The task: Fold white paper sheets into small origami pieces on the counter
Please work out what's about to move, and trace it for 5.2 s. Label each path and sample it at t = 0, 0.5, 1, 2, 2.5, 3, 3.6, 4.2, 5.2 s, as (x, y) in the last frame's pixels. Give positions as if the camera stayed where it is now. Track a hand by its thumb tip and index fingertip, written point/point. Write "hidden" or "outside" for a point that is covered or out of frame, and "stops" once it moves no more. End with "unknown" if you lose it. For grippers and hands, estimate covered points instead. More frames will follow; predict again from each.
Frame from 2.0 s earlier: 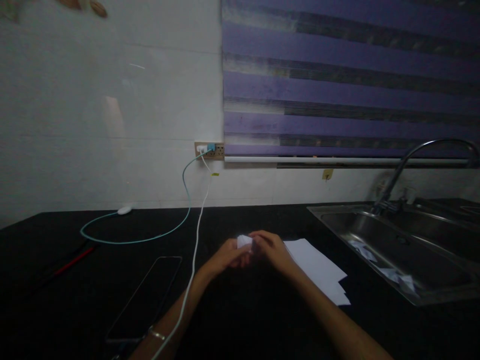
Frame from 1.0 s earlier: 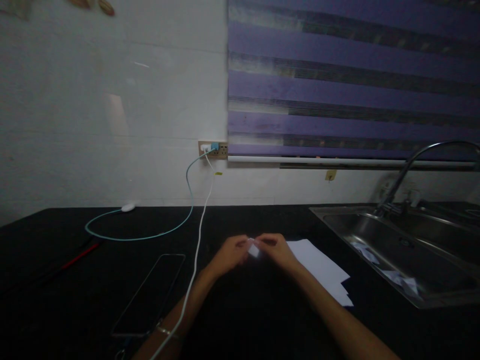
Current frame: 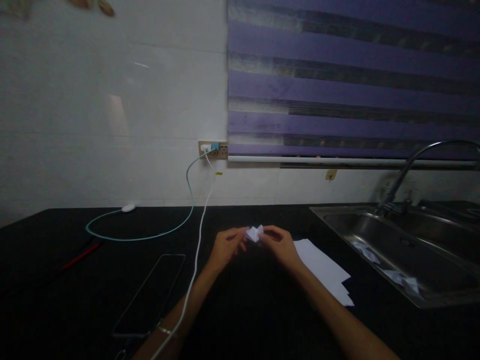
small folded white origami piece: (254, 234) (250, 234) (249, 233) (247, 238) (250, 239) (249, 240) (250, 242) (248, 248) (262, 240)
left hand: (246, 231)/(249, 230) (255, 240)/(253, 233) (253, 239)/(253, 239) (251, 237)/(249, 243) (250, 240)/(248, 251) (251, 241)/(248, 258) (246, 235)/(245, 257) (249, 244)/(252, 244) (252, 241)/(252, 243)
right hand: (260, 234)/(259, 231) (261, 233)/(259, 234) (256, 241)/(255, 245) (255, 242)/(256, 249) (256, 245)/(255, 249) (251, 247)/(253, 255) (252, 248)/(256, 257) (256, 249)/(254, 244) (273, 245)/(264, 240)

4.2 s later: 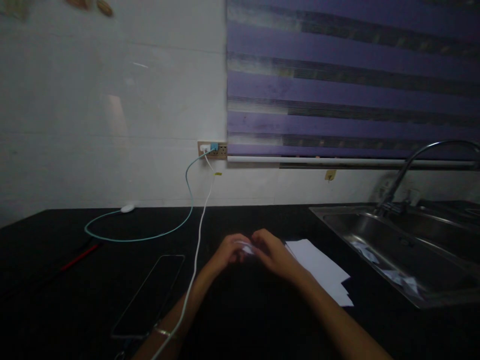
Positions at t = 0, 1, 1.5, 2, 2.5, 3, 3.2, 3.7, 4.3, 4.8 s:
small folded white origami piece: (247, 248) (262, 241) (268, 228) (273, 218) stops
white paper sheet: (319, 264) (319, 264) (319, 264) (319, 264) (319, 264) (315, 281) (326, 288) (328, 292) (263, 238) (245, 241)
left hand: (248, 244)/(251, 244) (252, 241)/(252, 243) (255, 250)/(255, 258) (254, 250)/(254, 261) (254, 252)/(255, 261) (255, 253)/(256, 262) (255, 252)/(256, 261) (256, 250)/(255, 262) (233, 225)/(254, 236) (244, 238)/(246, 236)
right hand: (255, 249)/(253, 244) (272, 245)/(263, 241) unknown

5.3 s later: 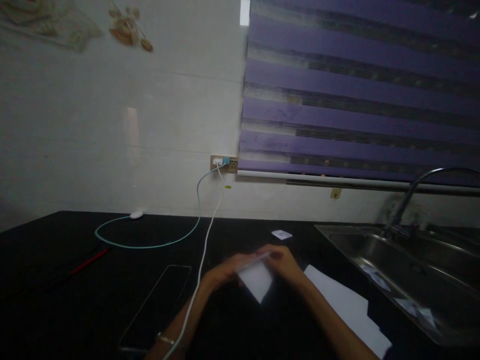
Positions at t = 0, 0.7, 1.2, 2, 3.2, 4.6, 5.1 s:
white paper sheet: (256, 277) (256, 254) (255, 256) (250, 251) (247, 245) (249, 245) (250, 249)
right hand: (263, 259)/(259, 254) (260, 250)/(259, 258) (260, 251)/(259, 250) (257, 253)/(257, 264) (257, 253)/(259, 267) (256, 254)/(259, 267) (257, 256)/(260, 273)

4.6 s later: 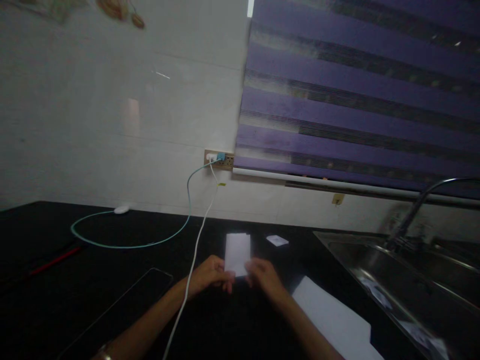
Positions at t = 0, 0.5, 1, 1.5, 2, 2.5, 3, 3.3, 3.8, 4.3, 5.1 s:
white paper sheet: (238, 254) (238, 259) (238, 259) (238, 260) (235, 263) (232, 266) (231, 270) (237, 281) (236, 274) (237, 278) (239, 271)
left hand: (236, 275)/(231, 286) (237, 270)/(235, 283) (234, 269)/(223, 291) (233, 266)/(228, 283) (230, 259)/(228, 274) (226, 251)/(225, 263) (223, 247)/(221, 262) (229, 257)/(229, 268) (228, 268)/(234, 265) (235, 269)/(230, 279) (237, 272)/(230, 289)
right hand: (246, 262)/(248, 278) (246, 266)/(248, 285) (245, 265)/(247, 285) (245, 266)/(247, 286) (243, 271)/(245, 291) (241, 274)/(244, 294) (239, 280)/(245, 295) (244, 270)/(240, 277) (247, 267)/(244, 261) (249, 262)/(244, 258) (242, 275)/(244, 262)

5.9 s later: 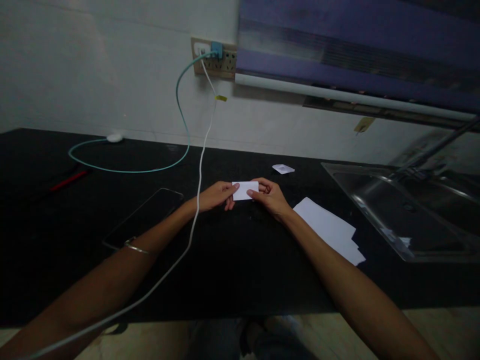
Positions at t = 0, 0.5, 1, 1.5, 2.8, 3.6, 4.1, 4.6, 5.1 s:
white paper sheet: (245, 190) (245, 192) (245, 200) (246, 199) (244, 202) (244, 202) stops
left hand: (242, 186)/(236, 202) (240, 185)/(236, 197) (241, 190)/(233, 203) (244, 197)/(234, 209) (244, 188)/(237, 206) (244, 190)/(242, 203) (242, 189)/(241, 199) (245, 197)/(249, 198) (244, 196)/(247, 195)
right hand: (250, 192)/(250, 184) (248, 195)/(249, 186) (247, 192)/(246, 192) (248, 191)/(246, 191) (236, 211)/(243, 199) (241, 202)/(241, 198) (246, 193)/(244, 198) (250, 190)/(246, 194) (251, 190)/(247, 192)

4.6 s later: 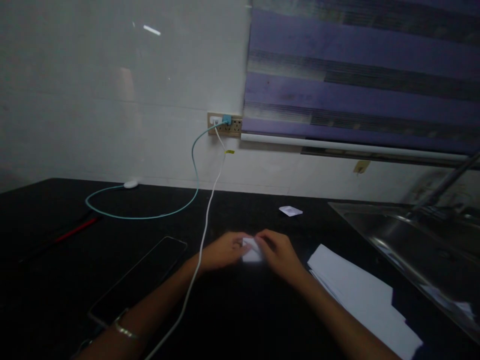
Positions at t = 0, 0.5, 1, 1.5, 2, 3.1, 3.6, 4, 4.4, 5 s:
white paper sheet: (252, 250) (252, 249) (253, 241) (256, 242) (256, 254) (260, 239) (260, 238) stops
left hand: (254, 249)/(258, 248) (253, 247)/(255, 244) (250, 239)/(253, 242) (252, 243)/(254, 243) (251, 233)/(248, 256) (256, 243)/(259, 246) (257, 244)/(248, 261) (255, 239)/(247, 256) (256, 240)/(248, 257) (256, 242)/(251, 261)
right hand: (258, 240)/(254, 243) (260, 240)/(256, 241) (258, 242)/(254, 242) (263, 235)/(261, 235) (260, 238)/(256, 238) (262, 234)/(260, 234) (261, 234)/(261, 233) (256, 236)/(259, 227) stops

